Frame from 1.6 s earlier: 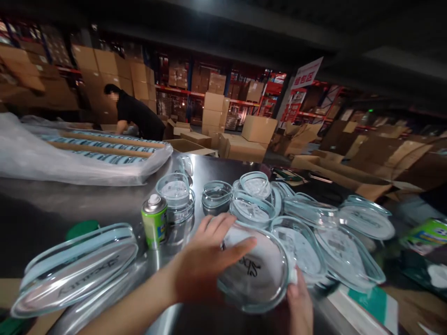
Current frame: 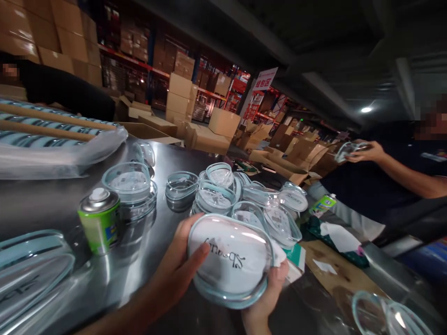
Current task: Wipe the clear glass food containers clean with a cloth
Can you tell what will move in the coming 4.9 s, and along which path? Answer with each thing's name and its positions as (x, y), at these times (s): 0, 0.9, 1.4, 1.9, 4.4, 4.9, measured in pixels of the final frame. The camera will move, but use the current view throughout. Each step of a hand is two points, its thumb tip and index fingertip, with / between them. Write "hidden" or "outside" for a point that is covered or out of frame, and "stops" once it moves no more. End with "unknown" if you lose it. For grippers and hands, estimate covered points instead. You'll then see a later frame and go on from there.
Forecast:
clear oval container with teal rim and logo: (230, 260) (226, 264) (227, 270) (231, 269) (177, 215) (177, 215)
clear oval container with teal rim and logo: hidden hidden hidden hidden (222, 202) (212, 212)
white wiping cloth: (278, 254) (284, 262) (296, 279) (291, 271) (186, 301) (220, 284)
left hand: (203, 239)/(201, 217) (203, 243)/(202, 218) (203, 242)/(200, 220) (204, 247)/(202, 222) (219, 209)/(217, 183) (198, 230)/(209, 194)
right hand: (277, 264)/(274, 248) (276, 260)/(278, 252) (286, 274)/(288, 268) (280, 264)/(282, 262) (196, 293)/(180, 304) unknown

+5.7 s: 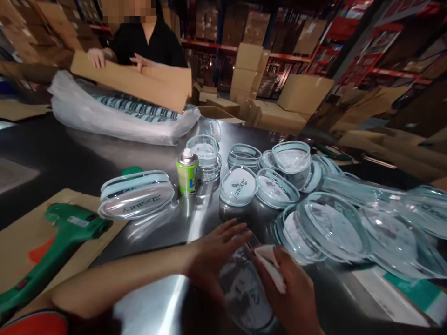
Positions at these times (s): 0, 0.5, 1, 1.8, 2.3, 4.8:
clear oval container with teal rim and logo: (248, 288) (243, 281) (232, 278) (234, 278) hidden (247, 275)
white wiping cloth: (270, 263) (253, 313) (244, 300) (247, 298) (241, 292) outside
right hand: (259, 254)/(255, 255) (261, 308)/(245, 302) (266, 296)/(234, 286) (266, 295)/(237, 287) (262, 289)/(234, 288) outside

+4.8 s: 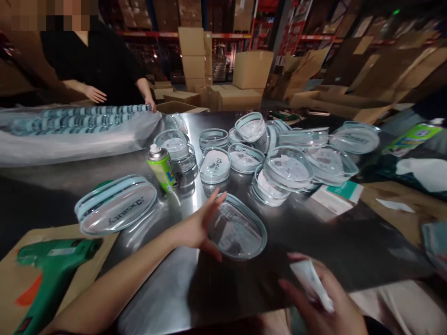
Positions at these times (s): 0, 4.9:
clear oval container with teal rim and logo: (236, 226) (225, 213)
left hand: (221, 263)/(224, 195) (170, 160)/(132, 137)

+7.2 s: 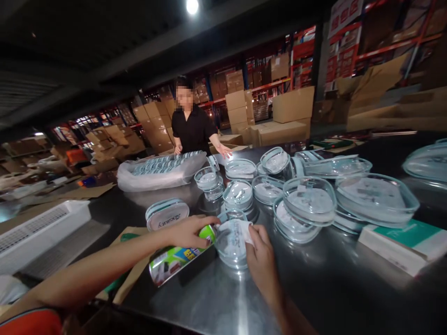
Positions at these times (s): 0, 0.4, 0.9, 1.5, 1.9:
clear oval container with teal rim and logo: (234, 241) (236, 247) (241, 251) (225, 239) (209, 228)
green spray can: (183, 253) (186, 252) (187, 254) (196, 188) (195, 192)
left hand: (208, 244)/(221, 224) (212, 250)/(223, 229) (213, 254)/(229, 233) (201, 181)/(186, 161) (198, 179)/(192, 169)

